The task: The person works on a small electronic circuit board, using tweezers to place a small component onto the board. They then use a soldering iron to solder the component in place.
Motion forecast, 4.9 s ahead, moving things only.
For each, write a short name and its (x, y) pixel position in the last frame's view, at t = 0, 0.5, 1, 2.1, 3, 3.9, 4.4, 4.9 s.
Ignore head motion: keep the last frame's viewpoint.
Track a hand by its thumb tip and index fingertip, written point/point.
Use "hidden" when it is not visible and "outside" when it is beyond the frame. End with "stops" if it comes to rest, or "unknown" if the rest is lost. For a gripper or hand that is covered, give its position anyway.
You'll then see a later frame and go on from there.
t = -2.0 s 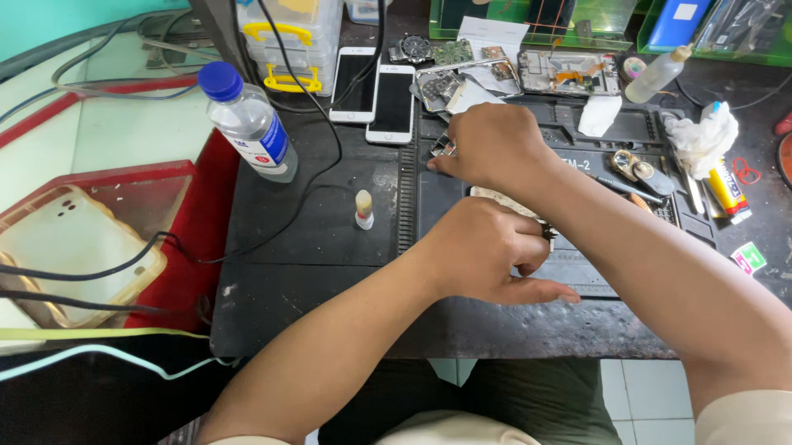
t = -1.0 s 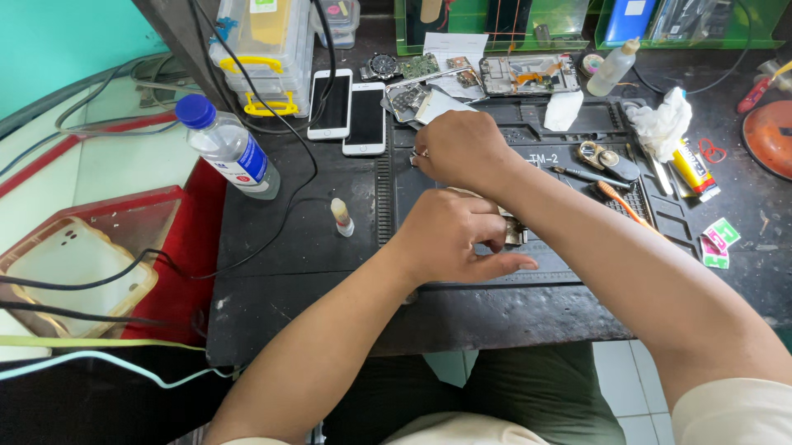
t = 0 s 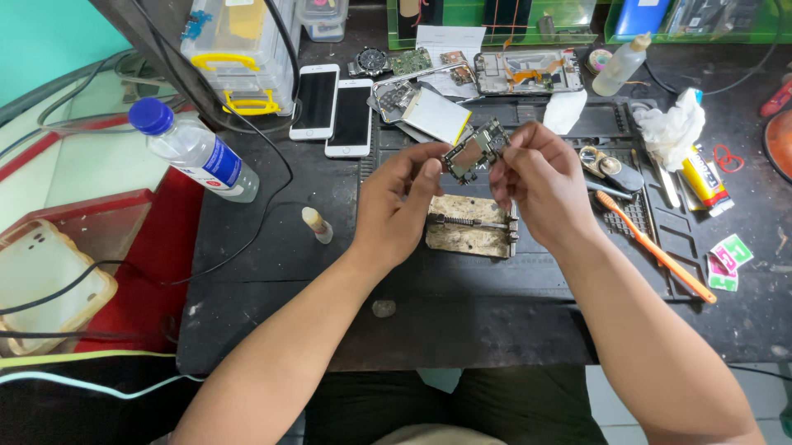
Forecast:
small phone circuit board: (475, 151) (485, 175) (482, 165) (486, 172) (487, 186) (471, 180) (485, 201) (481, 210)
left hand: (426, 165)/(443, 149) (458, 190)/(455, 180) (448, 176)/(450, 173) (455, 180)/(452, 166) (444, 182)/(461, 180) (484, 213)/(461, 156) (481, 223)/(486, 174) (478, 244)/(464, 142)
right hand: (508, 153)/(507, 152) (520, 183)/(523, 175) (533, 165)/(519, 173) (524, 168)/(508, 161) (537, 181)/(518, 164) (503, 207)/(508, 192) (501, 180)/(488, 141) (492, 242)/(478, 171)

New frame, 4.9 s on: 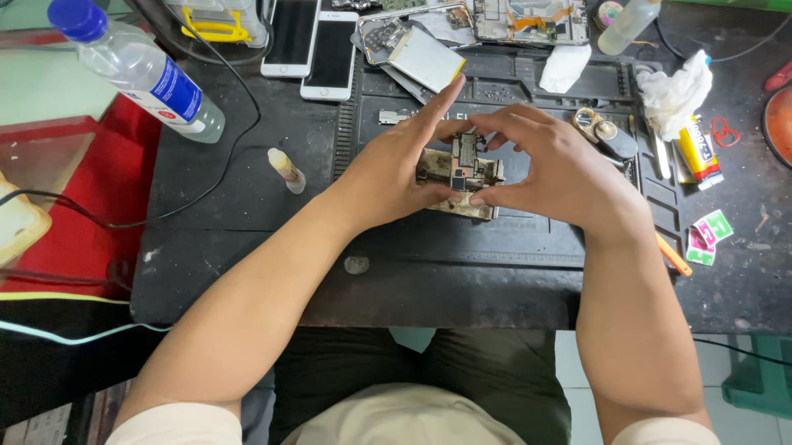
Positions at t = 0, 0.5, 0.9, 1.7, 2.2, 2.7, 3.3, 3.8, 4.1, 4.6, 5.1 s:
small phone circuit board: (469, 163) (487, 180) (481, 184) (481, 185) (482, 185) (481, 187) (480, 191) (481, 184) (480, 179) (484, 172) (485, 172)
left hand: (462, 200)/(456, 81) (462, 197)/(461, 167) (464, 189)/(455, 173) (457, 192)/(452, 175) (457, 190)/(452, 175) (457, 190)/(453, 176) (457, 189)/(454, 175) (457, 190)/(450, 175) (455, 188)/(459, 174) (466, 224)/(474, 130) (469, 204)/(478, 139)
right hand: (477, 199)/(469, 121) (488, 210)/(480, 144) (481, 212)/(474, 154) (479, 211)/(477, 155) (479, 212)/(478, 153) (476, 213)/(475, 156) (477, 220)/(475, 162) (478, 211)/(477, 151) (476, 210)/(482, 139) (479, 217)/(501, 142) (478, 211)/(501, 140)

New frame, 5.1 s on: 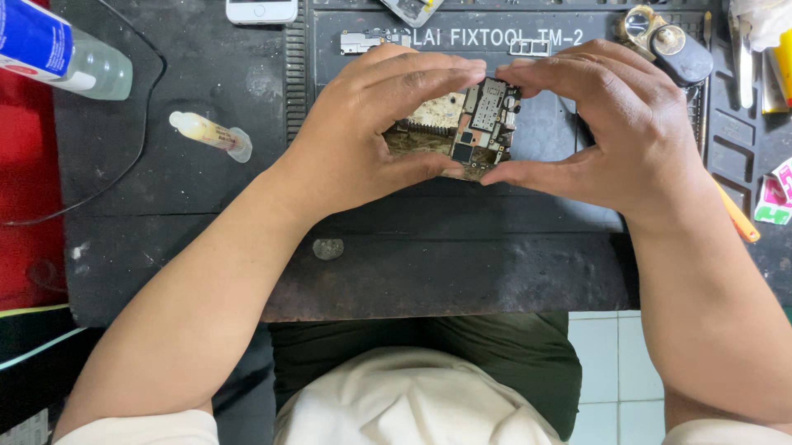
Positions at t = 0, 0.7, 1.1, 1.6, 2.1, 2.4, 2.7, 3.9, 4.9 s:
small phone circuit board: (486, 124) (490, 120) (499, 102) (496, 106) (496, 109) (497, 110) (493, 108) (512, 115) (497, 115)
left hand: (466, 167)/(475, 75) (469, 153)/(478, 110) (495, 175)/(476, 41) (482, 164)/(483, 52) (485, 160)/(486, 54) (476, 153)/(488, 58) (471, 137)/(494, 63) (469, 110)/(486, 84) (440, 91)/(464, 71)
right hand: (477, 177)/(512, 72) (516, 139)/(499, 113) (513, 106)/(545, 124) (583, 67)/(541, 61) (581, 59)/(546, 50) (574, 68)/(534, 60) (563, 80)/(535, 66) (566, 71)/(537, 70) (532, 116)/(549, 104)

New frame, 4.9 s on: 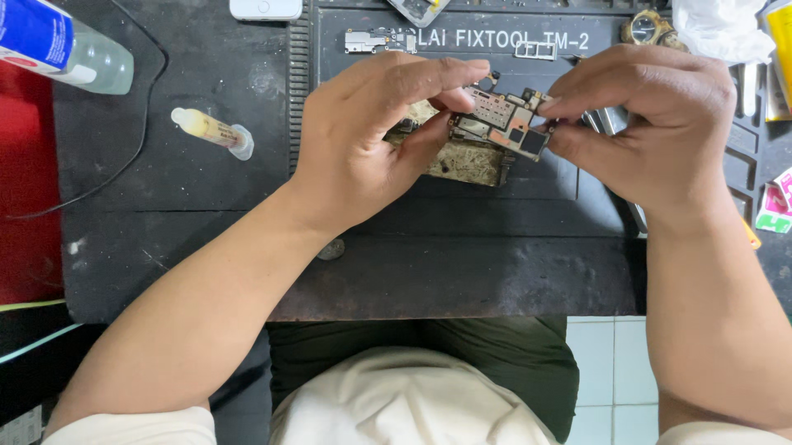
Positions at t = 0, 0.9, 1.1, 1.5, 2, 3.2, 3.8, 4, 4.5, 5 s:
small phone circuit board: (504, 120) (483, 120) (481, 141) (481, 150) (485, 152) (486, 150) (483, 150) stops
left hand: (446, 94)/(473, 76) (491, 172)/(479, 32) (471, 184)/(507, 64) (470, 191)/(514, 81) (487, 207)/(495, 54) (462, 147)/(454, 127) (450, 147)/(441, 134) stops
right hand: (538, 121)/(555, 110) (494, 164)/(509, 145) (586, 115)/(569, 66) (508, 187)/(510, 90) (483, 202)/(499, 77) (482, 193)/(478, 107) (478, 192)/(476, 108) (476, 195)/(478, 109) (483, 194)/(477, 112) (484, 195)/(476, 112)

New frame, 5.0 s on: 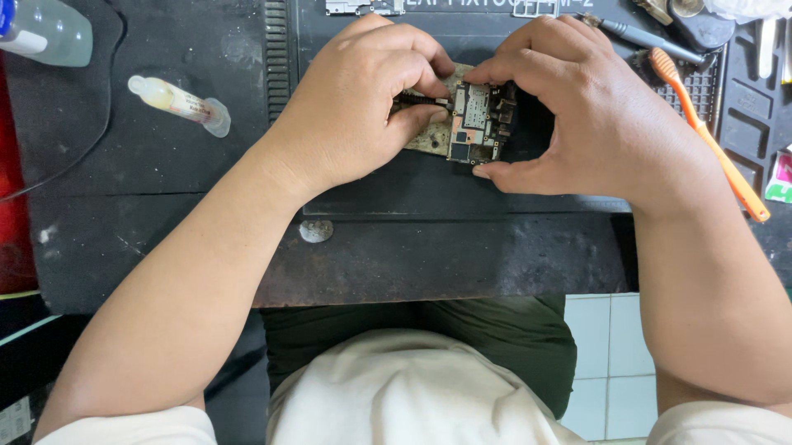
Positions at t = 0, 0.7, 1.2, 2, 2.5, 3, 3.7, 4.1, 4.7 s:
stained metal circuit board clamp: (449, 112) (449, 113) (450, 113) (447, 108) (441, 106) (443, 105) (434, 124) stops
left hand: (445, 116)/(434, 104) (446, 115)/(430, 106) (449, 116)/(435, 103) (435, 118)/(446, 70) (387, 99)/(388, 84) (415, 107)/(410, 80) (400, 109)/outside (404, 111)/outside (389, 109)/(391, 0)
right hand: (479, 168)/(469, 75) (475, 168)/(476, 75) (476, 168)/(477, 73) (480, 171)/(473, 68) (513, 161)/(491, 45) (498, 125)/(480, 48) (417, 59)/(433, 77) (421, 75)/(436, 83) (415, 86)/(407, 72)

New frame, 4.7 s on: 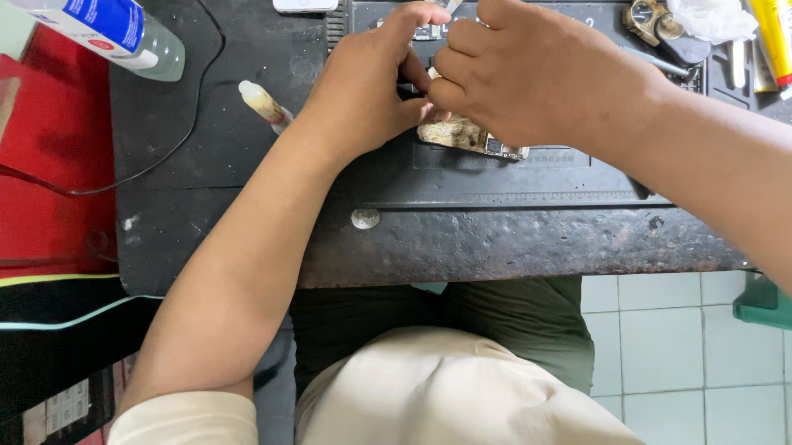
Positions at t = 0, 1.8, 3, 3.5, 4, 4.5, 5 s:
stained metal circuit board clamp: (468, 124) (477, 105) (512, 102) stops
flux syringe barrel: (266, 106) (266, 106) (266, 106) (266, 106) (254, 101) outside outside
long metal tweezers: (628, 132) (628, 132) (628, 132) (628, 132) (632, 136) outside outside
crumpled white tissue: (710, 17) (710, 17) outside outside outside stops
left hand: (433, 113)/(442, 23) (439, 95)/(452, 88) (305, 181)/(306, 170) (290, 127)/(205, 69) (288, 106)/(263, 83) outside outside

